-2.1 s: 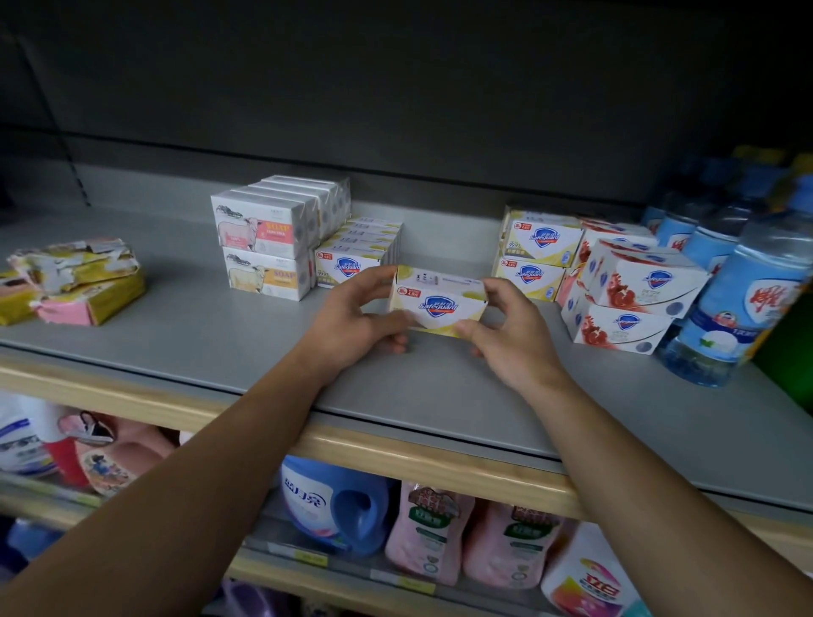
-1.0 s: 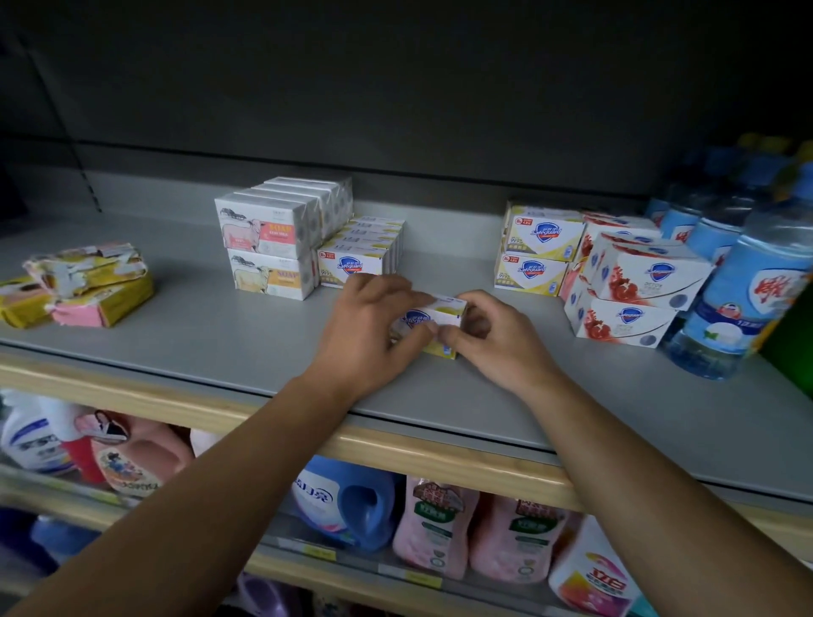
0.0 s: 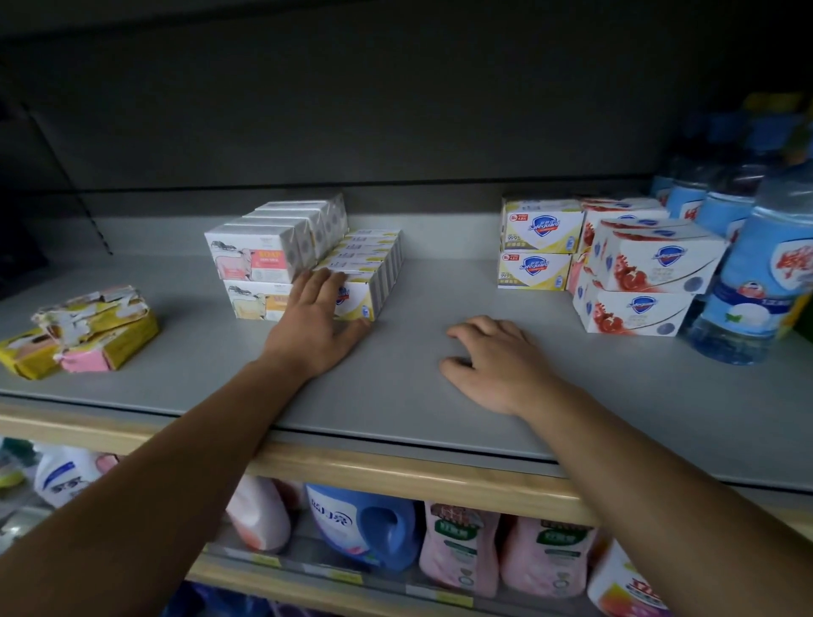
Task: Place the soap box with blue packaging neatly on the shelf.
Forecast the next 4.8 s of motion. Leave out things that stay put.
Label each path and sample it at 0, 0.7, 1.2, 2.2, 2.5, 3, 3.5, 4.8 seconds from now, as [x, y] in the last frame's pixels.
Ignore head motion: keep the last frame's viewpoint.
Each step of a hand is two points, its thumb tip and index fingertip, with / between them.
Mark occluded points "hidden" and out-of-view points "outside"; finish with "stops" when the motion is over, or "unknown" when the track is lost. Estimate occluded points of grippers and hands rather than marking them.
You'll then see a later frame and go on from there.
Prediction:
white and yellow Safeguard soap box: [352, 299] [326, 295] stops
white and yellow Safeguard soap box: [541, 226] [541, 226] [520, 222] [381, 327] [369, 315] [384, 325] [378, 309] [418, 321]
left hand: [365, 320]/[338, 276] [396, 359]/[384, 349] [393, 359]/[388, 342] [365, 323]/[371, 331] [343, 300]/[352, 323] [346, 298]/[345, 343] [350, 317]/[344, 282] [336, 341]/[330, 321]
right hand: [445, 355]/[445, 326] [444, 360]/[449, 333] [509, 239]/[521, 191] [379, 360]/[384, 290] [397, 353]/[394, 283] [417, 290]/[412, 342] [412, 323]/[420, 290] [441, 317]/[451, 275]

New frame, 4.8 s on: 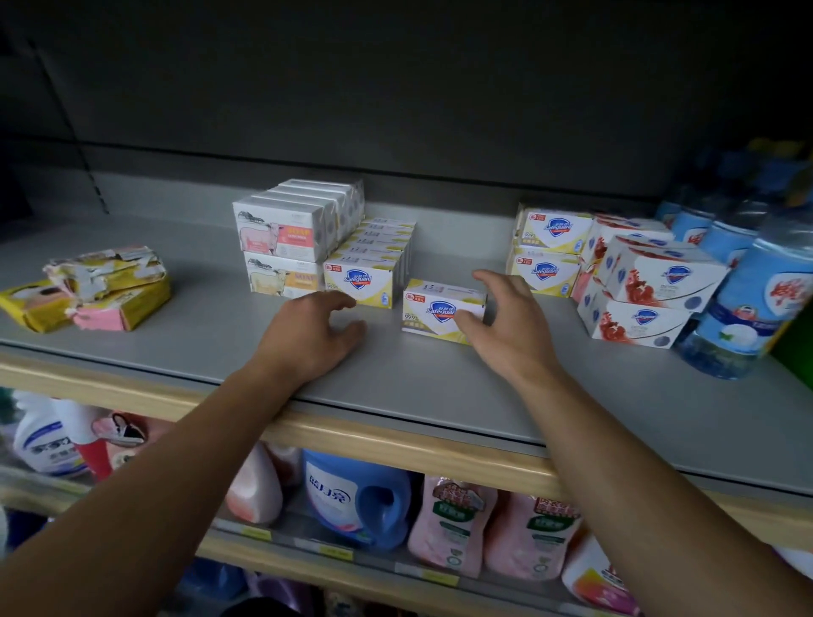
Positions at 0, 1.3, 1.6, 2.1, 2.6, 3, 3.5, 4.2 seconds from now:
white and yellow Safeguard soap box: [442, 312] [383, 204] [382, 204] [389, 206] stops
white and yellow Safeguard soap box: [544, 272] [544, 272] [544, 272] [544, 272] [499, 275] [474, 305] [430, 304] [443, 314]
left hand: [361, 323]/[354, 303] [353, 338]/[341, 323] [354, 337]/[342, 321] [400, 334]/[393, 309] [429, 337]/[420, 323] [425, 324]/[412, 299] [407, 299]/[406, 302] [403, 279]/[395, 340]
right hand: [463, 310]/[475, 272] [386, 208]/[399, 196] [385, 201]/[403, 179] [508, 278]/[523, 245] [506, 282]/[496, 253] [483, 304]/[473, 278] [453, 344]/[455, 269] [481, 285]/[460, 324]

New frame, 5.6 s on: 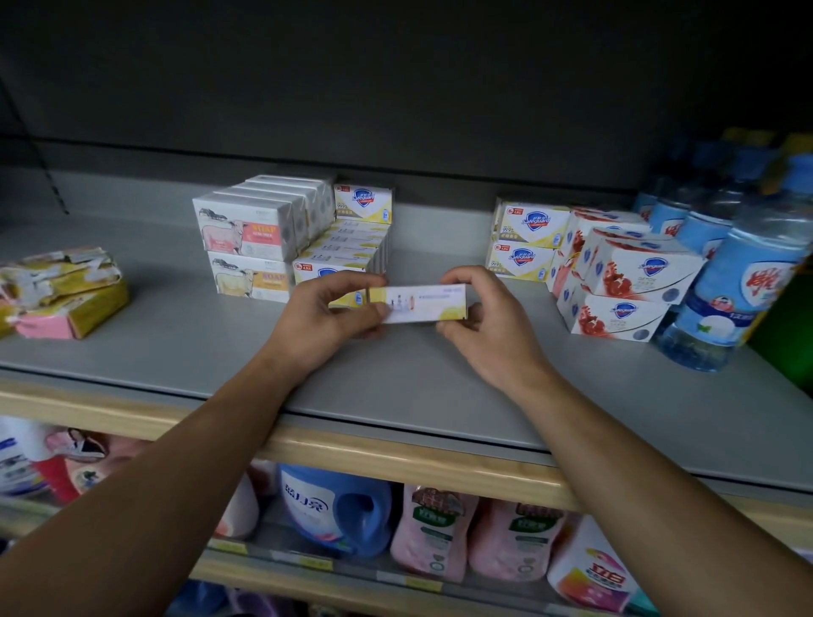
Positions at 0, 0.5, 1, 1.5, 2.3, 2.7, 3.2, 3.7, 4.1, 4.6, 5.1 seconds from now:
white and yellow Safeguard soap box: [418, 303] [416, 324] [416, 323] [397, 239] [357, 206] stops
white and yellow Safeguard soap box: [533, 223] [533, 223] [533, 223] [533, 223] [533, 223] [533, 223] [533, 223] [533, 223] [533, 223] [516, 217] [438, 305]
left hand: [385, 311]/[385, 287] [389, 319]/[388, 317] [337, 334]/[332, 311] [318, 338]/[298, 332] [319, 337]/[306, 322] [320, 340]/[305, 325] [338, 333]/[332, 308] [508, 226]/[498, 207] [517, 229]/[506, 203] [496, 215]/[487, 195] [416, 299]/[414, 300]
right hand: [441, 325]/[439, 287] [438, 326]/[444, 304] [430, 329]/[432, 284] [413, 245]/[419, 213] [365, 203]/[376, 184] [394, 248]/[408, 226] [456, 343]/[467, 322] [467, 348]/[470, 327] [467, 348]/[470, 326] [467, 348]/[469, 324] [474, 341]/[468, 283]

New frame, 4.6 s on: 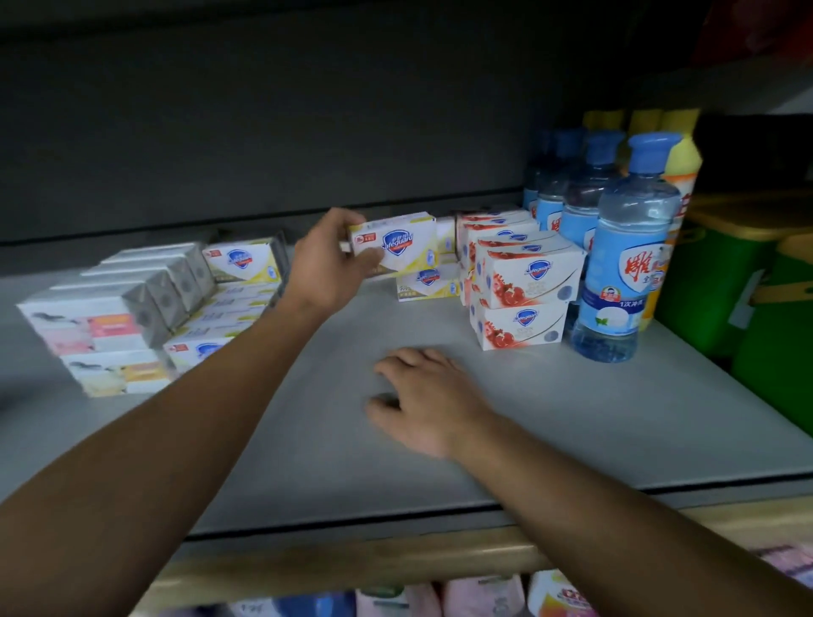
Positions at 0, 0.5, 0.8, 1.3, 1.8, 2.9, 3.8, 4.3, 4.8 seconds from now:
white and yellow Safeguard soap box: [394, 246] [326, 361] [324, 364] [338, 356] [319, 356] [339, 358] [354, 370] [269, 290] [231, 269]
left hand: [375, 247]/[361, 227] [301, 359]/[303, 359] [300, 352]/[311, 360] [294, 341]/[309, 370] [281, 335]/[302, 343] [319, 381]/[313, 336] [292, 369]/[294, 358] [171, 427]/[156, 437] [173, 429]/[179, 413]
right hand: [371, 397]/[376, 366] [374, 390]/[359, 326] [360, 387]/[357, 324] [378, 311]/[366, 371] [360, 370]/[350, 317] [370, 340]/[370, 334] [373, 371]/[371, 326] [288, 290]/[296, 256] [247, 263]/[241, 240]

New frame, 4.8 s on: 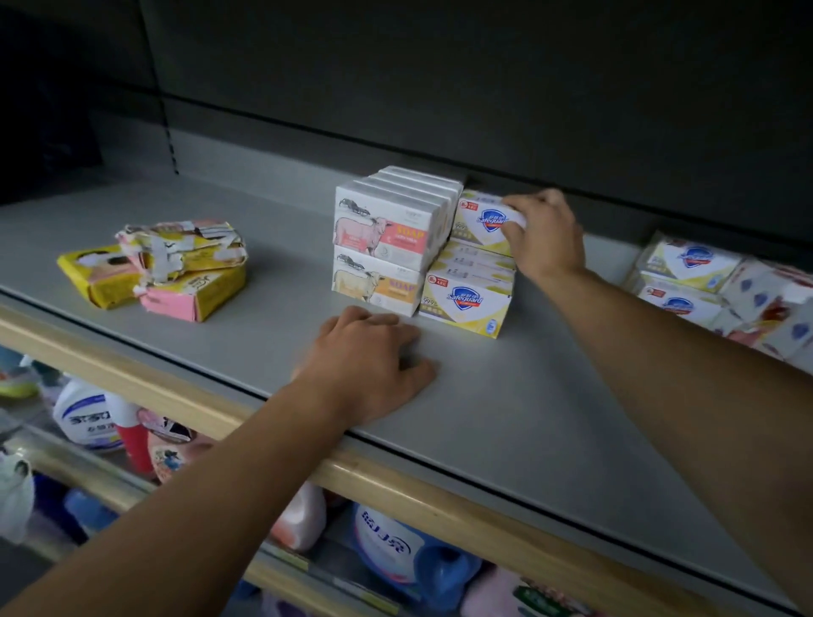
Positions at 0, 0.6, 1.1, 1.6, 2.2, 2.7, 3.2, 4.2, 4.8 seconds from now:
white and yellow Safeguard soap box: [675, 307] [675, 307] [675, 307] [675, 307] [675, 308] [609, 380] [652, 370] [648, 363] [636, 372]
left hand: [434, 361]/[412, 342] [435, 363]/[414, 339] [537, 363]/[534, 337] [665, 306]/[656, 273] [657, 298]/[646, 277] [582, 351]/[583, 353] [613, 371]/[588, 358] [606, 353]/[616, 332] [600, 374]/[606, 339]
right hand: [508, 222]/[507, 197] [556, 304]/[565, 274] [645, 419]/[646, 388] [652, 420]/[649, 391] [651, 423]/[648, 395] [627, 434]/[638, 331] [724, 346]/[640, 389] [661, 400]/[676, 356] [668, 385]/[686, 351]

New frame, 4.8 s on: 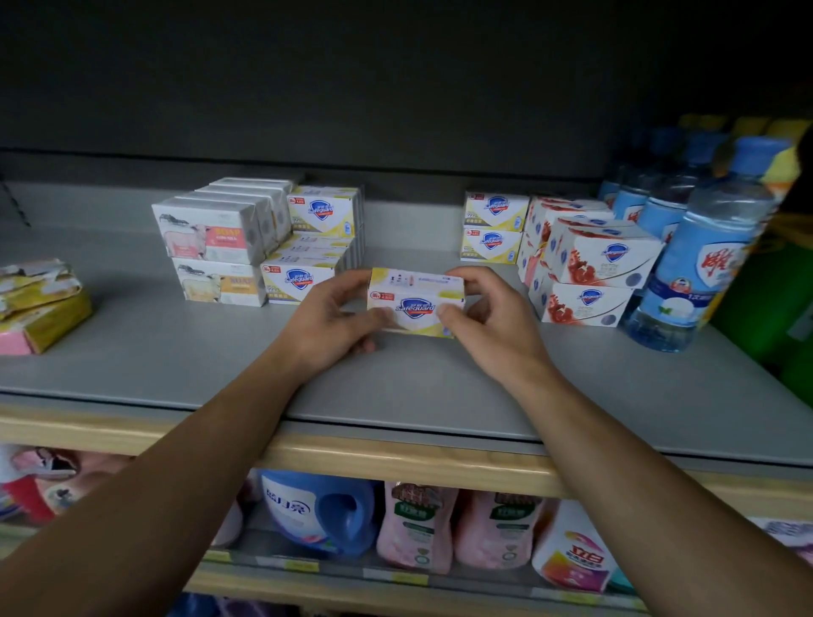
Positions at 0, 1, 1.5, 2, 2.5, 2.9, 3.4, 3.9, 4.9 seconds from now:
white and yellow Safeguard soap box: [415, 303] [376, 257] [314, 219] stops
white and yellow Safeguard soap box: [495, 210] [495, 210] [495, 210] [495, 210] [495, 210] [495, 210] [497, 211] [494, 212] [406, 315]
left hand: [392, 311]/[393, 283] [276, 337]/[253, 338] [274, 341]/[258, 334] [276, 341]/[260, 331] [327, 324]/[323, 300] [459, 251]/[447, 226] [490, 227]/[477, 206] [481, 217]/[473, 192] [365, 314]/[372, 317]
right hand: [442, 307]/[445, 277] [395, 264]/[403, 233] [331, 217]/[330, 194] [336, 232]/[345, 191] [479, 335]/[487, 309] [485, 338]/[490, 318] [489, 337]/[489, 319] [488, 340]/[488, 317] [443, 278]/[416, 316]

